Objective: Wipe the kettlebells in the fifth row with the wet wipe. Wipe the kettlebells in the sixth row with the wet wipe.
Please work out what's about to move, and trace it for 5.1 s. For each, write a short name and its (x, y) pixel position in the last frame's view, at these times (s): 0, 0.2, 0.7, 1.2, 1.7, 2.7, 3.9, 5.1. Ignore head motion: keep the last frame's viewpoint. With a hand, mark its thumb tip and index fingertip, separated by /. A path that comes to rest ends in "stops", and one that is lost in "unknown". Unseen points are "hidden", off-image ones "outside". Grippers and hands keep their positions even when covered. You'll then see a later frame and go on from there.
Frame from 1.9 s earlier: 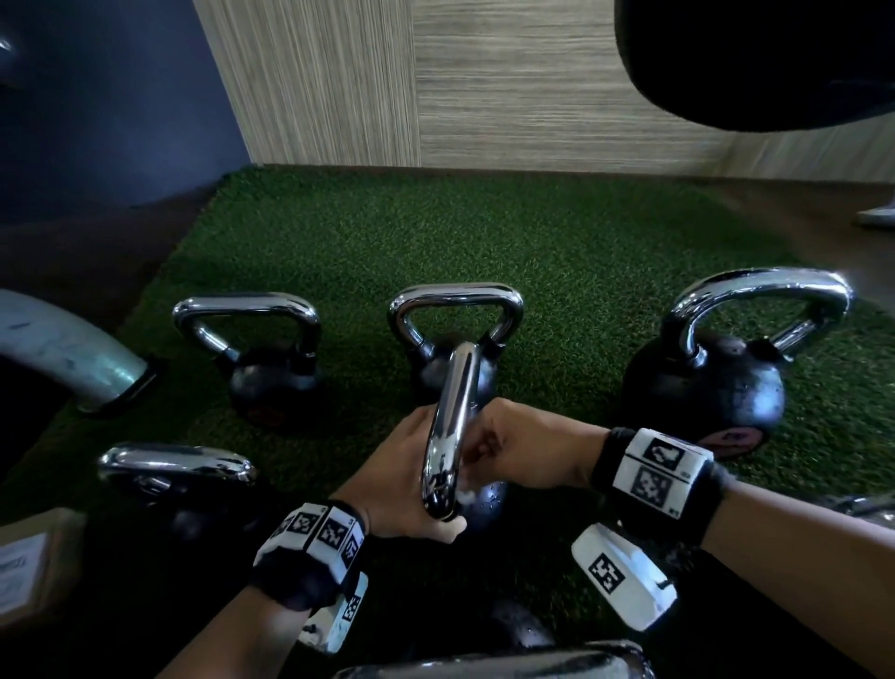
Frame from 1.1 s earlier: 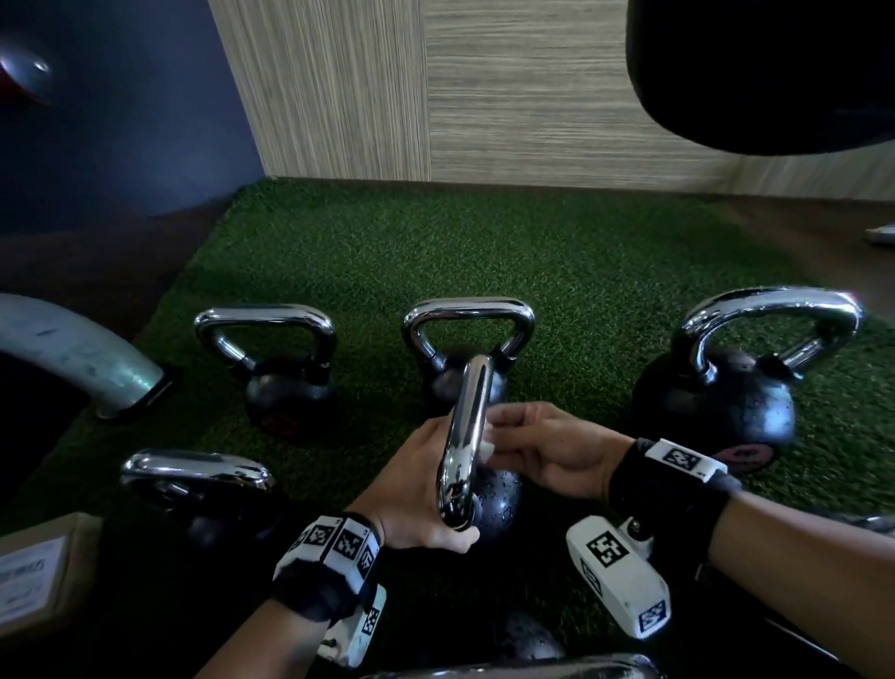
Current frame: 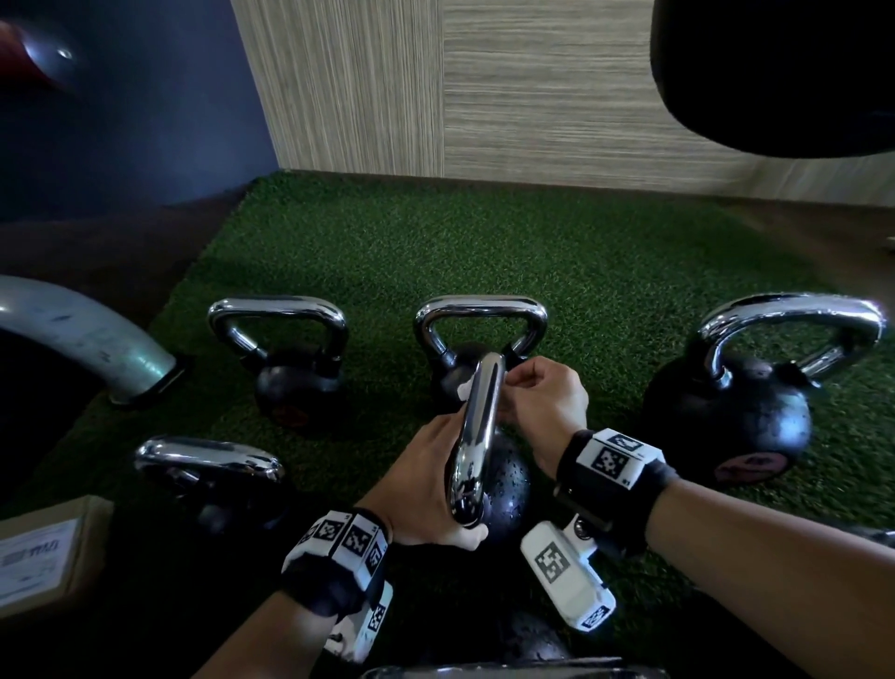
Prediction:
white wet wipe: (466, 391) (472, 378) (489, 345) (530, 377) (576, 412) outside outside outside
black kettlebell with chrome handle: (481, 466) (481, 466) (487, 459) (487, 471) (498, 478) (490, 475) stops
black kettlebell with chrome handle: (517, 655) (517, 655) (517, 655) (517, 655) (517, 655) (517, 655) outside outside
left hand: (488, 535)/(485, 415) (489, 535)/(487, 414) (516, 474)/(484, 439) (445, 465)/(472, 398) (444, 440)/(470, 387) outside/(399, 618) outside/(460, 652) outside/(437, 646)
right hand: (490, 390)/(504, 386) (488, 413)/(509, 404) (500, 350)/(473, 339) (532, 412)/(525, 403) (553, 446)/(564, 423) outside outside outside

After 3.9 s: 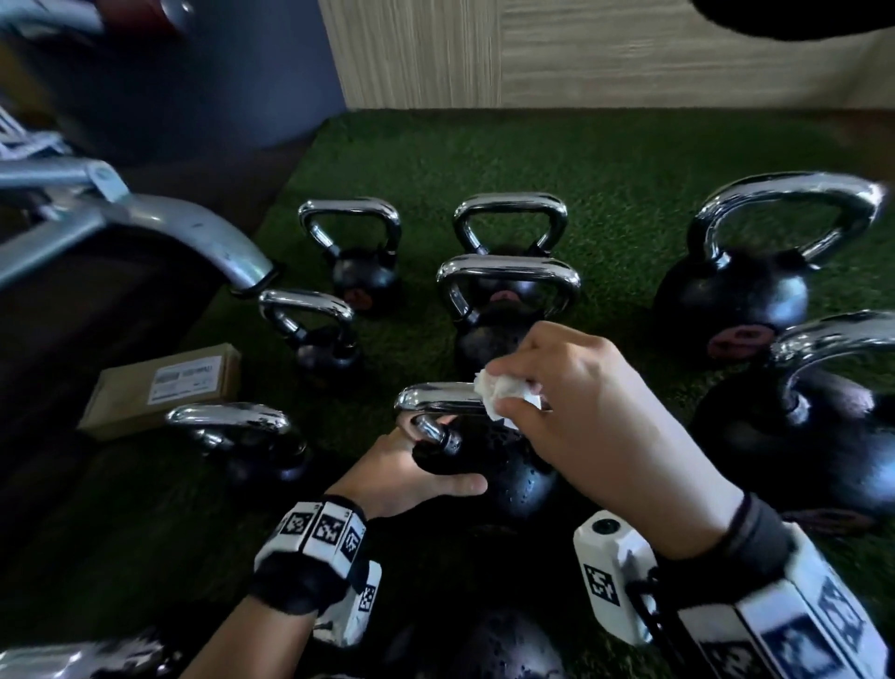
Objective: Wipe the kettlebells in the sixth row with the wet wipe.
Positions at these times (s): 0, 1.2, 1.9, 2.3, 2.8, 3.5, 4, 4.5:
white wet wipe: (503, 393) (600, 440) (580, 440) (440, 375) (449, 359) (474, 394) (392, 401) (415, 446)
black kettlebell with chrome handle: (487, 451) (496, 451) (473, 470) (473, 470) (473, 470) (504, 445) (493, 449) (493, 448)
left hand: (490, 489)/(468, 420) (482, 484)/(455, 423) (408, 438)/(417, 423) (450, 305)/(492, 354) (453, 356)/(468, 311) (473, 390)/(483, 374) (386, 396)/(398, 371) (419, 441)/(436, 424)
right hand: (517, 413)/(492, 415) (598, 452)/(600, 422) (589, 472)/(600, 433) (442, 398)/(462, 367) (592, 363)/(604, 341) (529, 465)/(536, 427) stops

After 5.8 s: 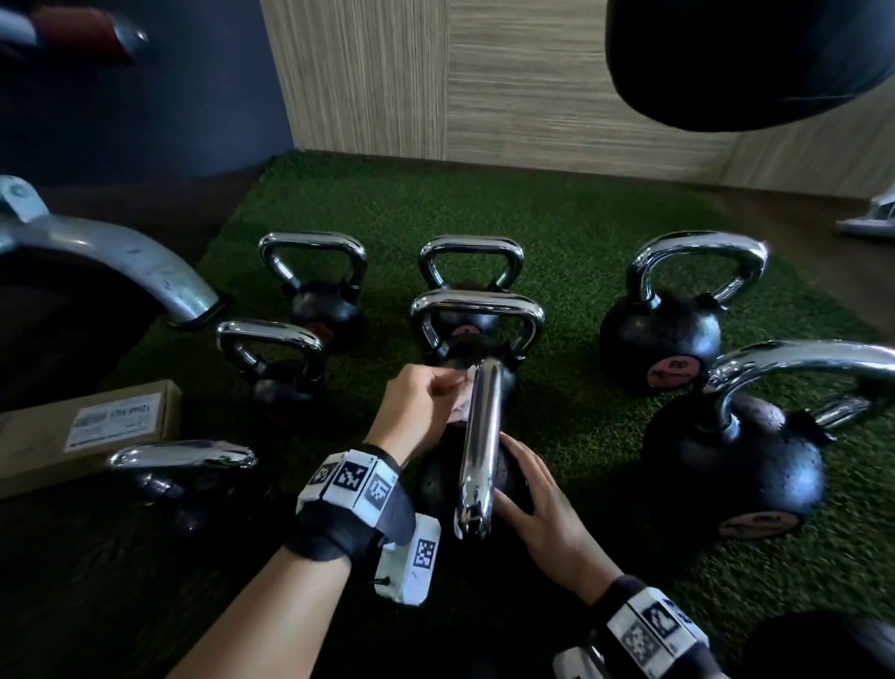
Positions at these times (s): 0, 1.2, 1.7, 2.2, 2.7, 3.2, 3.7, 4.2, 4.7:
white wet wipe: (461, 400) (447, 518) (443, 535) (469, 401) (550, 395) (504, 414) (510, 385) (495, 363) (480, 455)
black kettlebell with chrome handle: (475, 459) (477, 465) (477, 465) (485, 468) (485, 468) (490, 464) (485, 453) (483, 443) (478, 441)
left hand: (481, 375)/(477, 386) (446, 527)/(449, 511) (461, 531)/(463, 516) (446, 404)/(465, 400) (415, 423)/(447, 379) (506, 566)/(514, 418) (498, 550)/(490, 420) (492, 525)/(489, 426) (489, 526)/(479, 467)
right hand: (489, 492)/(497, 436) (489, 495)/(497, 437) (484, 488)/(494, 442) (475, 437)/(477, 382) (559, 392)/(560, 382) (496, 429)/(500, 405) (498, 387)/(506, 365) (520, 382)/(496, 356) (473, 463)/(481, 445)

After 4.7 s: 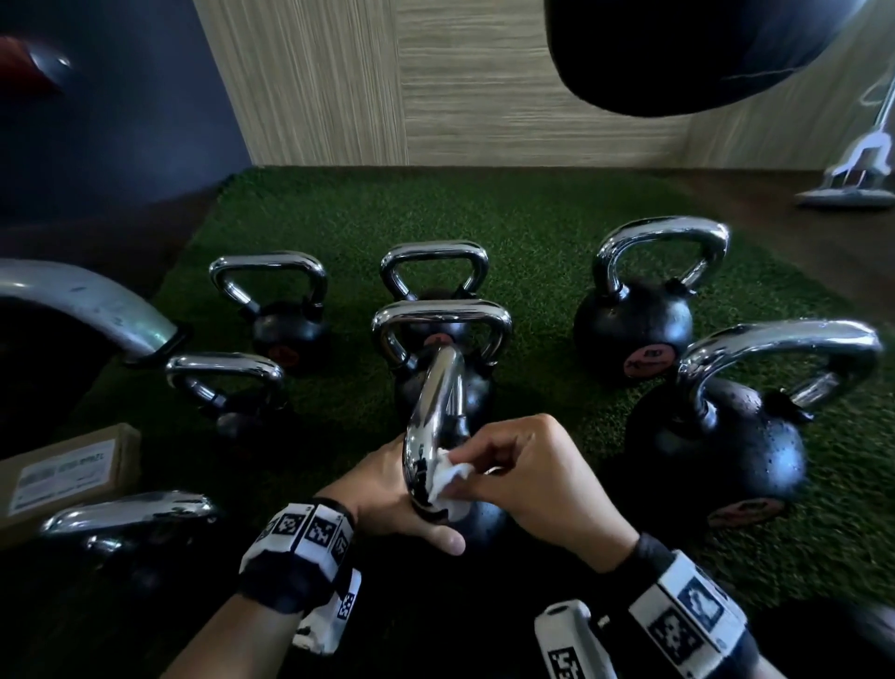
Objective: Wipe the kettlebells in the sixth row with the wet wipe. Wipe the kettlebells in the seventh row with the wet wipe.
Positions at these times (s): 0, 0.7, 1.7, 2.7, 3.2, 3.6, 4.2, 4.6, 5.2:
white wet wipe: (447, 479) hidden (469, 436) (452, 432) (481, 415) (482, 412) (532, 486) (535, 483) outside
black kettlebell with chrome handle: (447, 462) (450, 491) (451, 495) (452, 490) (452, 486) (450, 479) (450, 495) (443, 502) (441, 496)
left hand: (467, 550)/(455, 486) (462, 596)/(466, 452) (467, 593)/(465, 449) (466, 586)/(459, 442) (429, 465)/(437, 443) (447, 553)/(438, 469) (374, 475)/(410, 414) (362, 488)/(378, 409) outside
right hand: (442, 488)/(448, 468) (451, 526)/(435, 527) (451, 465)/(466, 430) (469, 428)/(475, 433) (481, 424)/(468, 416) (442, 433)/(454, 401) (494, 492)/(508, 469) (504, 504)/(519, 478) (560, 654)/(537, 608)

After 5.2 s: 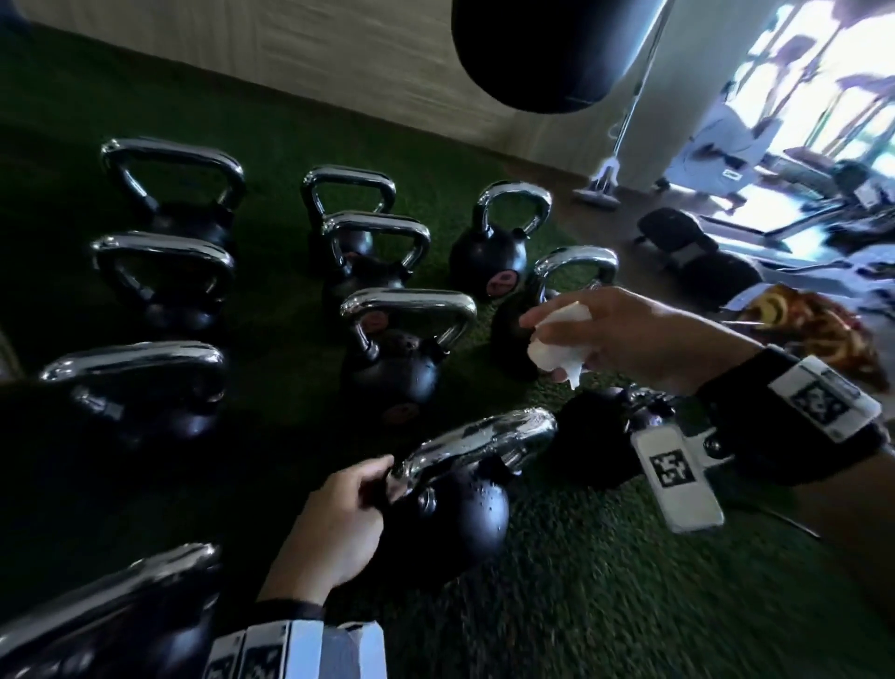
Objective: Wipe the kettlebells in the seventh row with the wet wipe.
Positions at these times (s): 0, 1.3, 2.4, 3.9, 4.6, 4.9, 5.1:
white wet wipe: (561, 343) (539, 424) (553, 543) (480, 442) (397, 520) (389, 475) (414, 424)
black kettlebell with chrome handle: (454, 493) (456, 496) (478, 487) (485, 495) (471, 499) (481, 492) (485, 482)
left hand: (401, 505)/(413, 469) (469, 533)/(432, 479) (489, 519)/(505, 535) (467, 457)/(459, 430) (401, 533)/(415, 528) (395, 483)/(395, 504) (416, 432)/(413, 444)
right hand: (537, 338)/(523, 330) (568, 433)/(536, 403) (563, 556)/(558, 532) (494, 469)/(492, 450) (491, 471)/(491, 456) (500, 506)/(510, 487) (503, 568)/(509, 549)

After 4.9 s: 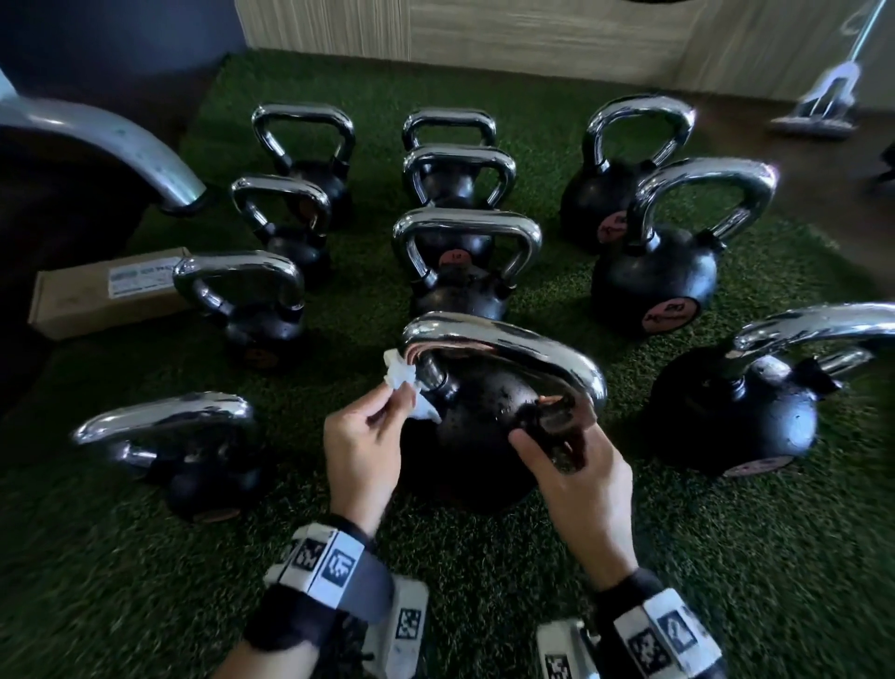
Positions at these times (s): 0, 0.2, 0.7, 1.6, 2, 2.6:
white wet wipe: (407, 384) (447, 345) (473, 346) (512, 345) (513, 451) (496, 465)
left hand: (409, 390)/(412, 413) (446, 351)/(447, 365) (471, 346)/(462, 380) (497, 372)/(508, 360) (503, 477)/(517, 459) (482, 482)/(498, 456)
right hand: (519, 437)/(540, 424) (514, 503)/(517, 481) (491, 402)/(501, 372) (506, 405)/(509, 375) (503, 413)/(510, 390) (509, 404)/(512, 381)

